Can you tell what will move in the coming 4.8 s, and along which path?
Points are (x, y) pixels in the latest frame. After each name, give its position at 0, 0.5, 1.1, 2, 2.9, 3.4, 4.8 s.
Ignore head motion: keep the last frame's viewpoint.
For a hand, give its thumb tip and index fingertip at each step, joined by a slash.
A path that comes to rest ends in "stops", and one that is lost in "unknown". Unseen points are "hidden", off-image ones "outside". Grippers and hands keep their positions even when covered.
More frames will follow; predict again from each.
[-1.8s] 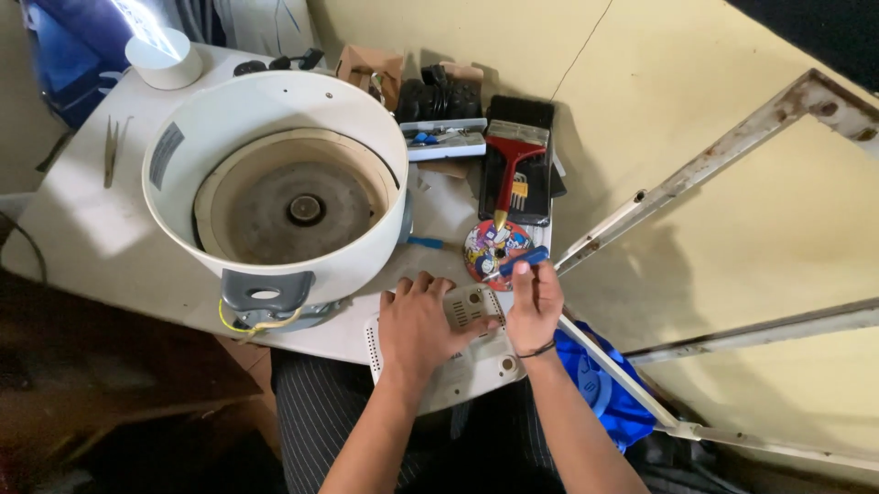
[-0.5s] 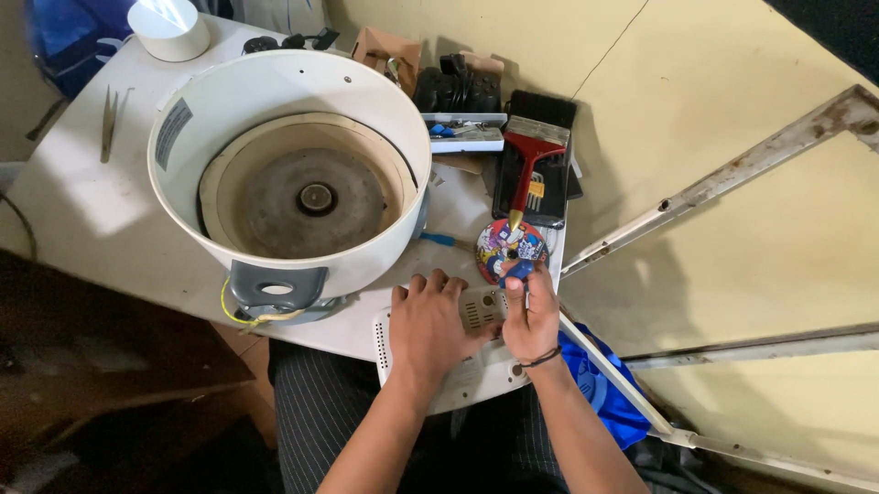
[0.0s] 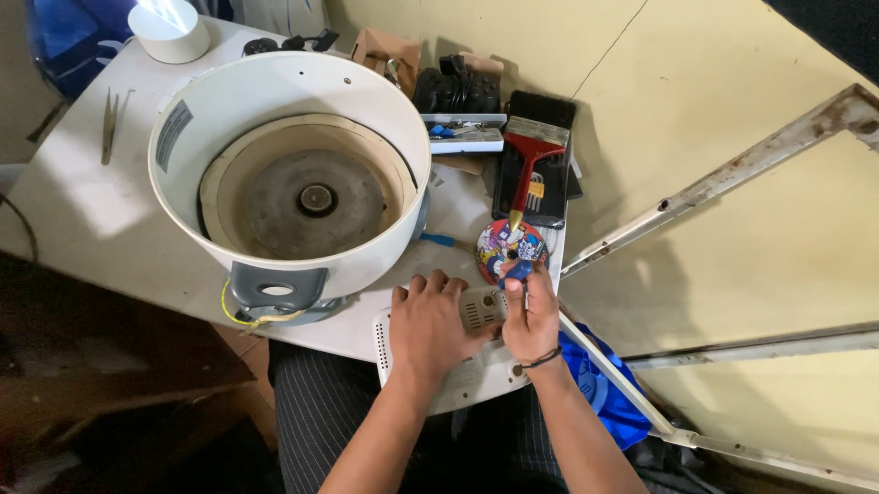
blue-handled screwdriver: (516, 273) (508, 275) (511, 262) (499, 266) hidden hidden hidden
right hand: (518, 276)/(504, 268) (502, 283)/(500, 269) (491, 279)/(492, 241) (488, 273)/(500, 267) (496, 279)/(515, 270) (495, 284)/(498, 266) (507, 274)/(507, 277)

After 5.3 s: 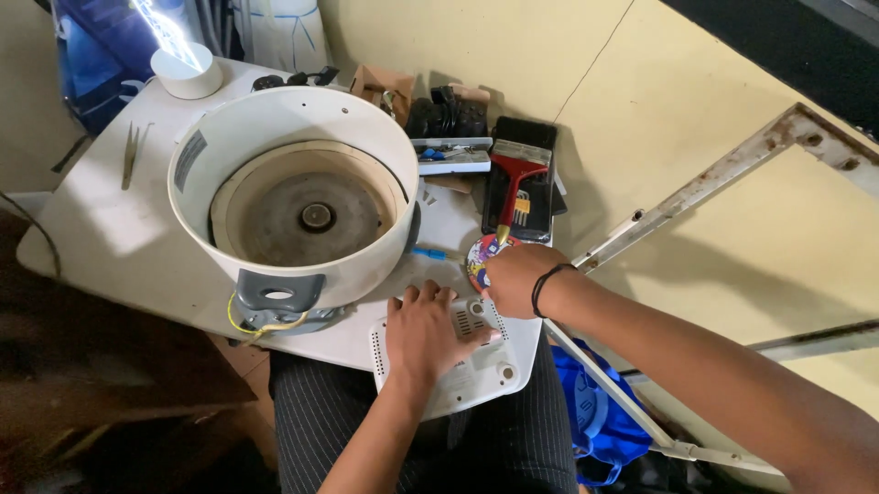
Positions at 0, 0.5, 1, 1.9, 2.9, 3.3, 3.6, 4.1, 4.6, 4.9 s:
right hand: (493, 293)/(509, 297) (495, 286)/(493, 284) (485, 287)/(502, 284) (494, 295)/(505, 294) (497, 289)/(503, 289) (496, 304)/(491, 266) (489, 281)/(487, 281) (495, 297)/(503, 293) (492, 295)/(507, 290) (492, 288)/(490, 283)

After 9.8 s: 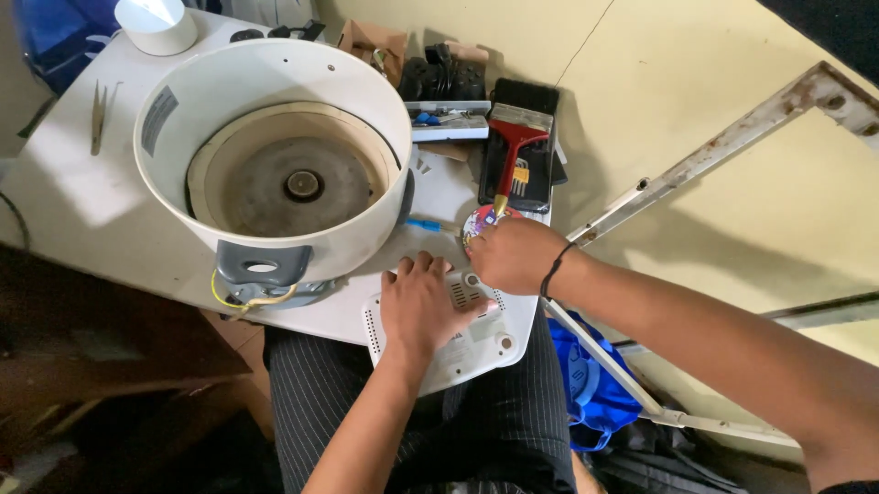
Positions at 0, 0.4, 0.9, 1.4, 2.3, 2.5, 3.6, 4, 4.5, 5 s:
right hand: (485, 254)/(495, 264) (490, 268)/(494, 270) (479, 262)/(492, 255) (498, 267)/(493, 266) (496, 253)/(480, 247) (494, 253)/(480, 246) (494, 259)/(480, 257) (498, 258)/(481, 256) (501, 257)/(483, 257) (501, 252)/(476, 258)

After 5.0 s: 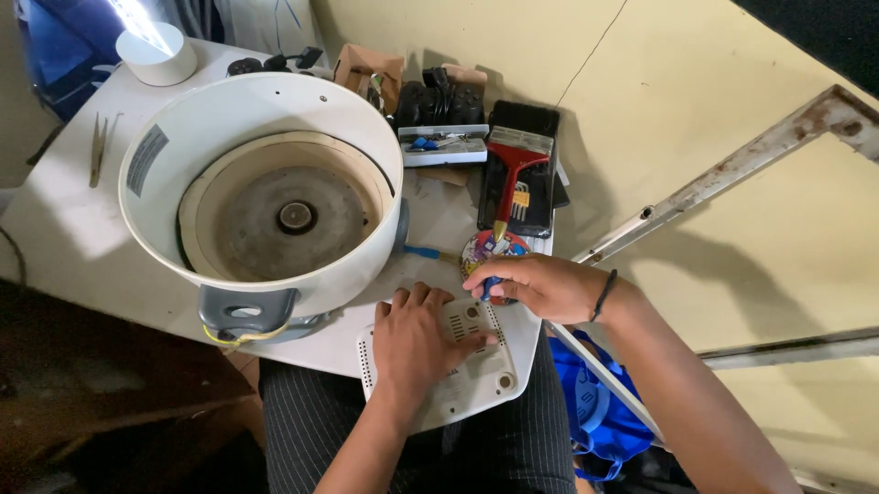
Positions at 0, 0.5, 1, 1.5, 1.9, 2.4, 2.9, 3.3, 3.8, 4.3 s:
right hand: (494, 287)/(468, 292) (493, 287)/(462, 291) (492, 286)/(468, 293) (490, 286)/(468, 291) (490, 287)/(471, 294) (490, 286)/(471, 291) (492, 286)/(469, 291) (511, 298)/(496, 303) (501, 287)/(502, 287) (511, 286)/(504, 292)

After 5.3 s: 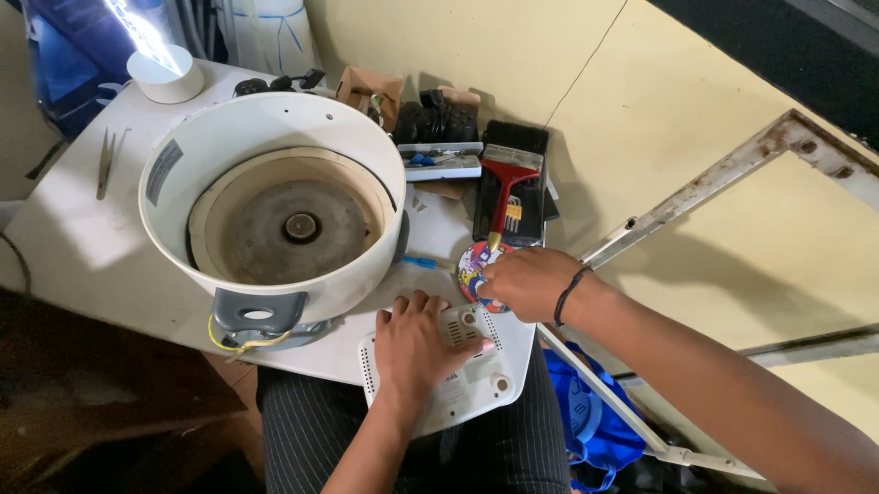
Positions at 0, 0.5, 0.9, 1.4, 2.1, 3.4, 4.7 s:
right hand: (504, 298)/(502, 299) (494, 297)/(494, 300) (493, 301)/(501, 308) (491, 302)/(505, 306) (491, 301)/(500, 298) (482, 294)/(485, 299) (470, 299)/(485, 296)

